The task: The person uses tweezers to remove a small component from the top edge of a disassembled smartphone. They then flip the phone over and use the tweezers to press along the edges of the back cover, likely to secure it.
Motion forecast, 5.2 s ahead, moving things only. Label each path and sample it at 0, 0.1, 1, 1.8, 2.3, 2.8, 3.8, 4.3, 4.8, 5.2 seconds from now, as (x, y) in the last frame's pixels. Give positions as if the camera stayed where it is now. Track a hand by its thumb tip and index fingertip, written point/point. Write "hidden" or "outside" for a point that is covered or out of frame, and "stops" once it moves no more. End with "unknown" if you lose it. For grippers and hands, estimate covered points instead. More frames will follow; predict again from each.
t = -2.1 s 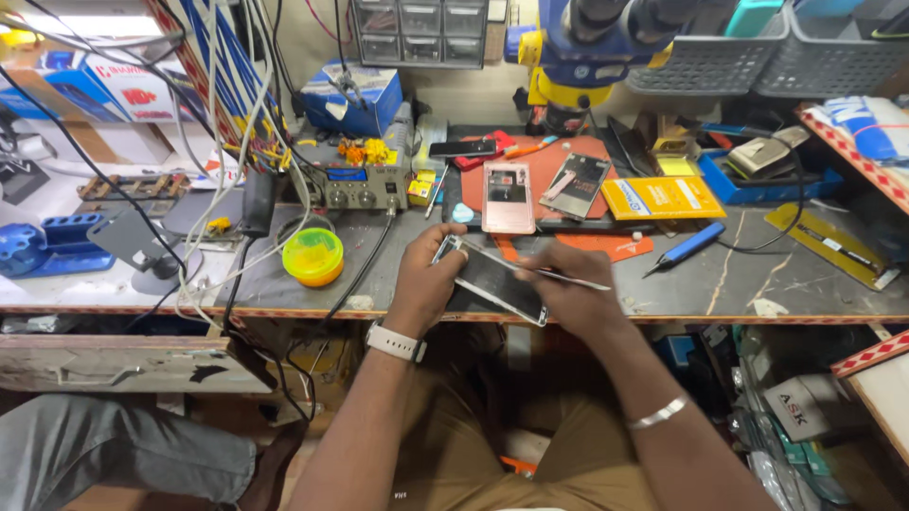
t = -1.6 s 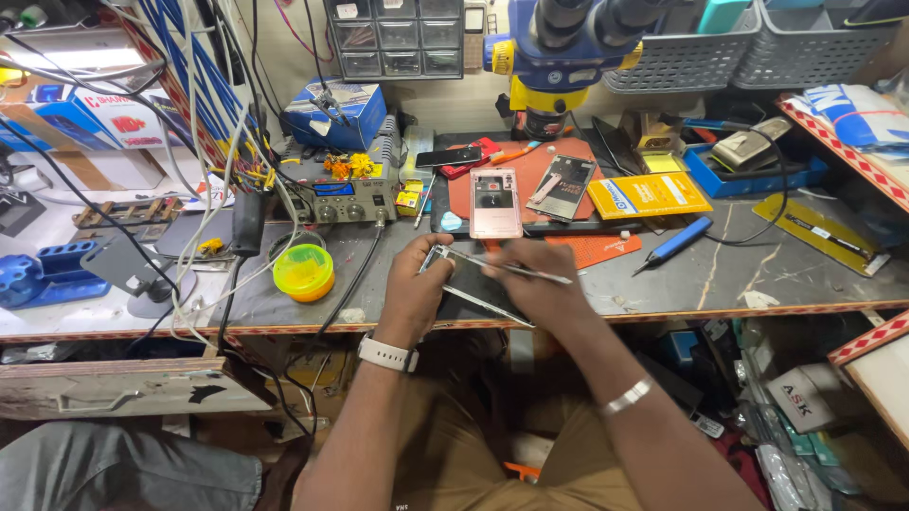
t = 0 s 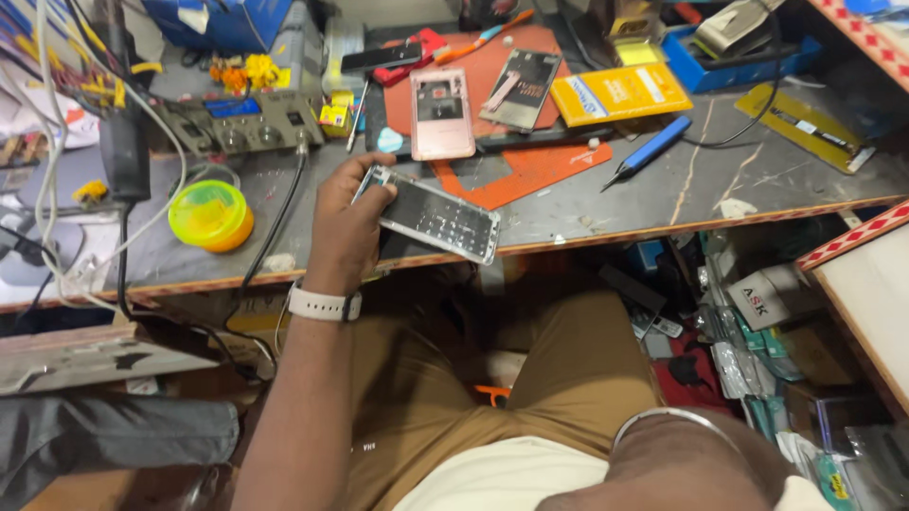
metal tweezers: hidden hidden (551, 220) (552, 221) (551, 222) (552, 223) (553, 222) (535, 218) (477, 193) (490, 198)

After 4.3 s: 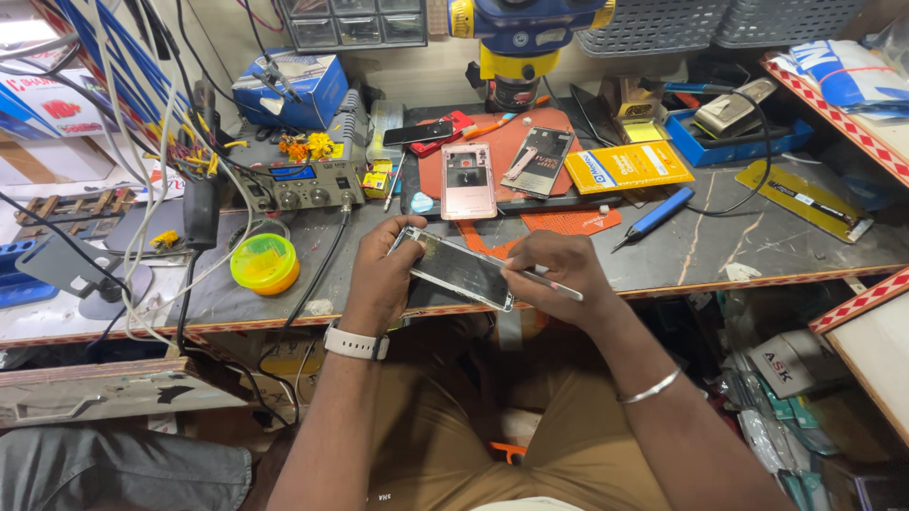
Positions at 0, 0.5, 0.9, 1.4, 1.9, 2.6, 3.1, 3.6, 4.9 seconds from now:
metal tweezers: (543, 281) (491, 258) (503, 262) (493, 262) (530, 281) (525, 276) (564, 290) (528, 270) (524, 277)
left hand: (422, 245)/(427, 223) (427, 247)/(432, 224) (424, 242)/(428, 218) (425, 244)/(416, 209) (421, 244)/(408, 207) (424, 241)/(424, 218) (423, 246)/(425, 225) (429, 244)/(429, 221) (422, 239)/(422, 216)
right hand: (508, 278)/(513, 268) (465, 257)/(474, 249) (475, 260)/(478, 251) (467, 260)/(470, 251) (494, 273)/(500, 264) (501, 272)/(504, 260) (537, 282)/(540, 274) (495, 265)/(498, 258) (485, 267)/(492, 259)

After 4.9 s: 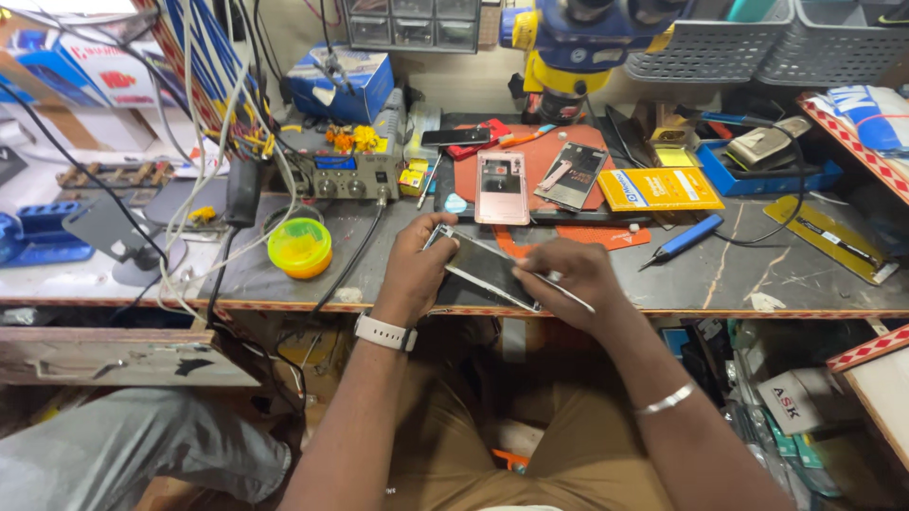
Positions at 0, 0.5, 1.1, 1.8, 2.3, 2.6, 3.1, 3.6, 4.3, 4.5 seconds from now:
disassembled smartphone with silver frame: (484, 267) (489, 272) (484, 281) (487, 275) (490, 277) (493, 267) (513, 251) (480, 281) (485, 295) (487, 296)
metal tweezers: (557, 287) (522, 259) (515, 248) (533, 242) (544, 261) (567, 259) (595, 248) (594, 248) (567, 263) (568, 262)
left hand: (457, 241)/(458, 219) (460, 245)/(462, 216) (457, 246)/(462, 214) (460, 241)/(462, 211) (469, 249)/(470, 220) (468, 238)/(472, 209) (489, 250)/(476, 206) (483, 236)/(478, 216) (503, 263)/(501, 222) (498, 266)/(496, 227)
right hand: (519, 273)/(527, 266) (488, 251)/(493, 244) (475, 240)/(477, 234) (505, 225)/(508, 216) (513, 242)/(514, 239) (533, 253)/(528, 243) (552, 244)/(557, 237) (569, 227)/(552, 219) (530, 264)/(528, 250) (531, 262)/(530, 249)

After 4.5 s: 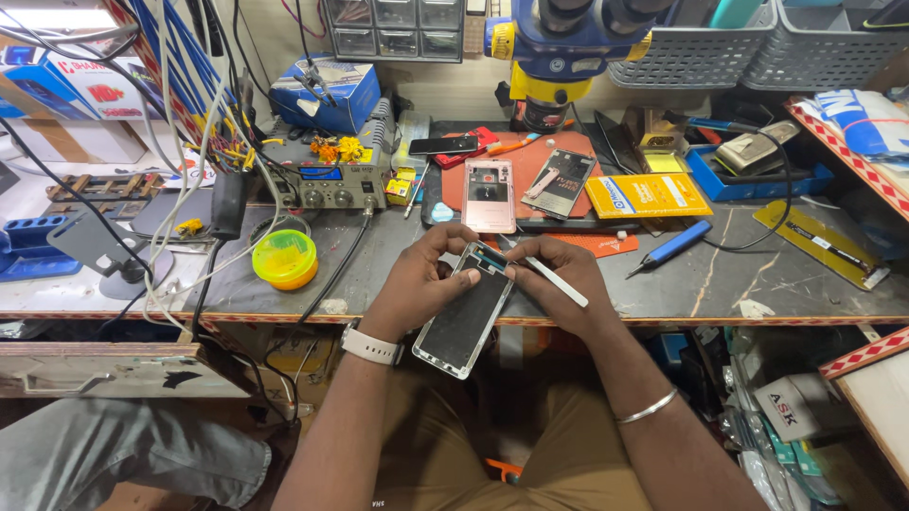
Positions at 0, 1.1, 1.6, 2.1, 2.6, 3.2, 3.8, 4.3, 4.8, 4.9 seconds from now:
metal tweezers: (547, 274) (532, 279) (579, 271) (573, 301) (559, 307) (541, 303) (514, 289) (561, 319) (545, 311) (554, 313)
left hand: (475, 279)/(473, 239) (484, 293)/(467, 269) (473, 274)/(469, 240) (477, 270)/(473, 244) (479, 275)/(475, 250) (475, 276)/(470, 250) stops
right hand: (510, 274)/(509, 261) (496, 279)/(500, 260) (546, 244)/(541, 231) (536, 287)/(540, 278) (525, 290)/(526, 281) (513, 291)/(512, 279) (482, 276)/(486, 262) (527, 303)/(530, 293) (515, 294)/(516, 283) (521, 297)/(521, 286)

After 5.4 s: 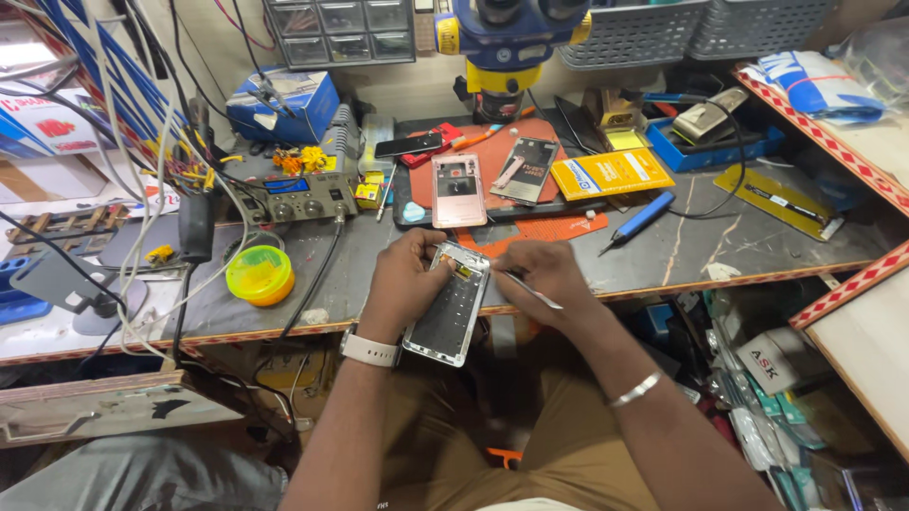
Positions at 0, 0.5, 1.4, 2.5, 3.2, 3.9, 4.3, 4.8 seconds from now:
disassembled smartphone with silver frame: (446, 304) (447, 301) (445, 299) (464, 270) (469, 259) (470, 261) (473, 258) (472, 254)
metal tweezers: (528, 288) (495, 274) (531, 283) (540, 267) (541, 254) (540, 254) (545, 253) (538, 227)
left hand: (452, 261)/(443, 240) (456, 260)/(447, 240) (447, 255)/(444, 231) (435, 240)/(423, 220) (429, 237)/(425, 205) (428, 239)/(425, 210) stops
right hand: (495, 276)/(499, 267) (468, 261)/(470, 251) (498, 272)/(499, 264) (499, 259)/(496, 239) (500, 243)/(505, 228) (501, 243)/(505, 230) (509, 241)/(511, 229) (513, 222)/(516, 224)

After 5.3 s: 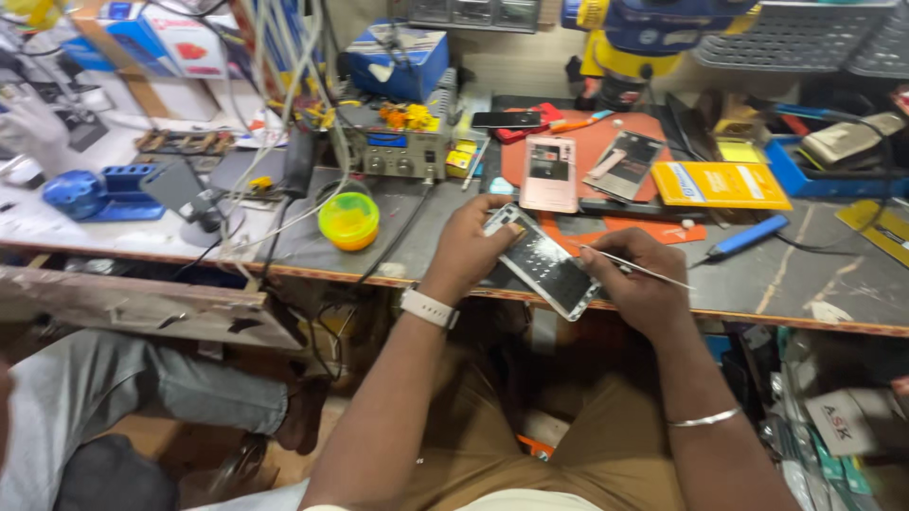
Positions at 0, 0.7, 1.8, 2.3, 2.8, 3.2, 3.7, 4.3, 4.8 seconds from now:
disassembled smartphone with silver frame: (541, 261) (541, 263) (560, 256) (559, 257) (561, 258) (567, 271) (561, 261) stops
metal tweezers: (639, 268) (633, 276) (658, 258) (651, 262) (650, 261) (638, 260) (643, 254) (644, 269) (606, 248)
left hand: (516, 228)/(513, 206) (517, 227)/(511, 203) (531, 218)/(527, 206) (529, 218)/(525, 204) (523, 216)/(524, 206) (533, 223)/(537, 219) (525, 215)/(532, 213) stops
right hand: (585, 255)/(597, 248) (579, 260)/(590, 255) (607, 251)/(612, 241) (603, 252)/(608, 246) (603, 253)/(608, 248) (590, 250)/(593, 241) (594, 242)/(598, 237) (597, 255)/(602, 250) (570, 236)/(574, 230)

